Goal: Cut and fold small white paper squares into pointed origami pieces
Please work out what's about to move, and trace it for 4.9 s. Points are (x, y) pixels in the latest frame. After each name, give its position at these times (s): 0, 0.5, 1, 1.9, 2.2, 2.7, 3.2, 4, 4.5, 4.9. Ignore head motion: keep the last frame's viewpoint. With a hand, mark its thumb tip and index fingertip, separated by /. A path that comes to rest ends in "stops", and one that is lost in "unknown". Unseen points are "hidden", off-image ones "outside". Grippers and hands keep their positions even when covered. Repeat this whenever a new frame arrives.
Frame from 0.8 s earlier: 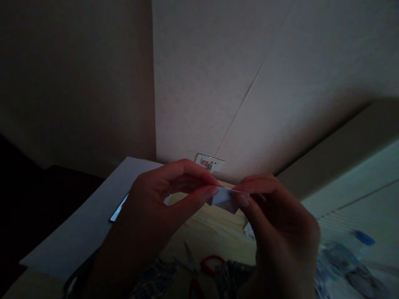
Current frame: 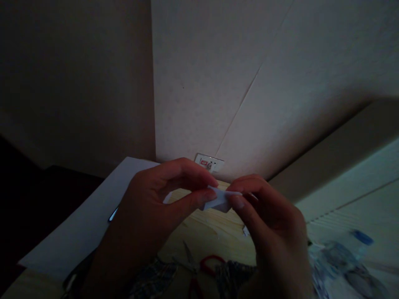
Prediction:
small folded white paper: (219, 199) (220, 199) (220, 199) (211, 183) (211, 184) (214, 193) (210, 200) (223, 183) (226, 203) (227, 209)
left hand: (215, 189)/(216, 191) (217, 187)/(216, 188) (215, 185)/(216, 184) (220, 191)/(216, 160) (219, 191)/(216, 164) (214, 184)/(209, 167) (214, 177)/(215, 175) (217, 192)/(221, 170) (213, 191)/(228, 196) (217, 184)/(224, 184)
right hand: (226, 192)/(228, 203) (229, 191)/(233, 204) (228, 191)/(232, 205) (209, 199)/(218, 216) (210, 198)/(215, 210) (212, 201)/(219, 219) (214, 198)/(222, 217) (220, 193)/(221, 200) (234, 195)/(235, 212) unknown

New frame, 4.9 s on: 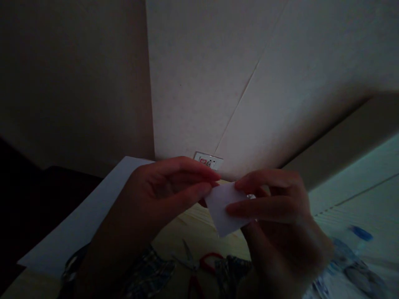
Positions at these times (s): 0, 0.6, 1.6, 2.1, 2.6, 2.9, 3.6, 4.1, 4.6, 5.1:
small folded white paper: (224, 208) (222, 201) (232, 185) (233, 185) (231, 186) (230, 189) (225, 180) (217, 185) (217, 185) (221, 189)
left hand: (214, 183)/(221, 182) (215, 184)/(214, 180) (219, 192)/(227, 188) (224, 189)/(229, 186) (217, 190)/(223, 196) (212, 186)/(212, 201) (207, 181)/(208, 195) (203, 182)/(208, 184) (209, 181)/(215, 185) (213, 185)/(227, 191)

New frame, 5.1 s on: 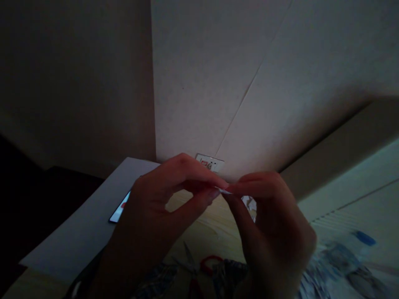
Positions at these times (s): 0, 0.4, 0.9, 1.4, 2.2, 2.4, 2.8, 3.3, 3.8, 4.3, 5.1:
small folded white paper: (223, 191) (228, 188) (230, 197) (167, 221) (175, 189) (209, 178) (207, 189) (229, 186) (218, 187) (218, 189) (222, 197)
left hand: (215, 187)/(229, 193) (221, 197)/(226, 196) (212, 187)/(229, 194) (200, 171)/(204, 171) (181, 158)/(180, 158) (195, 162)/(195, 167) (204, 180)/(204, 173) (220, 193)/(224, 190) (203, 188)/(220, 187) (206, 186)/(218, 185) (214, 188)/(217, 199)
right hand: (226, 191)/(226, 199) (236, 191)/(232, 205) (224, 198)/(227, 188) (216, 190)/(214, 194) (179, 188)/(180, 190) (217, 180)/(218, 187) (216, 201)/(218, 201) (222, 187)/(225, 191) (214, 190)/(219, 189) (211, 194)/(211, 205) (215, 194)/(222, 203)

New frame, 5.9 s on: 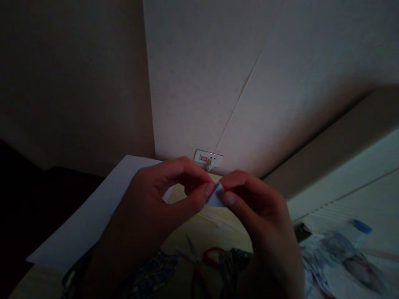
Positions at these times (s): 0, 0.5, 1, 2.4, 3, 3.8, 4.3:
small folded white paper: (216, 197) (217, 205) (216, 204) (220, 197) (215, 191) (215, 181) (216, 195)
left hand: (210, 183)/(213, 194) (211, 194)/(213, 207) (211, 194)/(214, 206) (212, 189)/(212, 201) (207, 182)/(205, 195) (207, 179)/(208, 182) (207, 178)/(221, 157)
right hand: (214, 191)/(218, 197) (217, 196)/(223, 202) (215, 195)/(222, 200) (221, 183)/(227, 188) (215, 186)/(219, 191) (215, 184)/(221, 201) (214, 189)/(220, 206)

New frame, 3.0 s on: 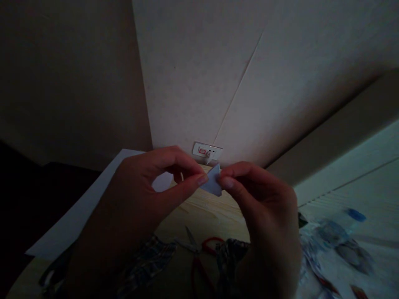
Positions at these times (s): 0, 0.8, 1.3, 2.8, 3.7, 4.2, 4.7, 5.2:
small folded white paper: (213, 181) (213, 172) (213, 185) (220, 183) (224, 185) (215, 176) (200, 160) (195, 149)
left hand: (204, 173)/(202, 185) (205, 169)/(205, 172) (204, 168)/(219, 145) (214, 170)/(214, 171) (218, 174)/(220, 179) (218, 170)/(213, 165) (213, 160)/(207, 152) (198, 152)/(197, 148)
right hand: (213, 176)/(217, 182) (213, 175)/(219, 191) (211, 180)/(218, 197) (230, 185)/(227, 194) (235, 183)/(226, 193) (216, 181)/(220, 195) (221, 189)/(219, 197) (207, 262)/(203, 249)

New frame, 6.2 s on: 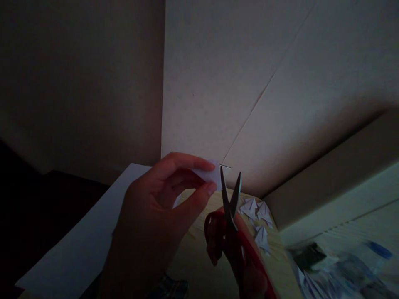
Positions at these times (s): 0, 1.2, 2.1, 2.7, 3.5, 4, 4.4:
red-handled scissors: (231, 219) (219, 215) (219, 214) (226, 211) hidden (227, 220) (229, 218)
left hand: (217, 182)/(216, 173) (211, 184)/(217, 174) (213, 183)/(216, 174) (213, 185)/(218, 172) (213, 178)/(214, 179) (210, 183)/(218, 188) (210, 186)/(220, 187)
right hand: (251, 271)/(210, 230) (239, 268)/(214, 233) (229, 251)/(209, 233) (228, 242)/(217, 233) (247, 247)/(228, 234) (236, 249)/(206, 233) (239, 247)/(211, 235)

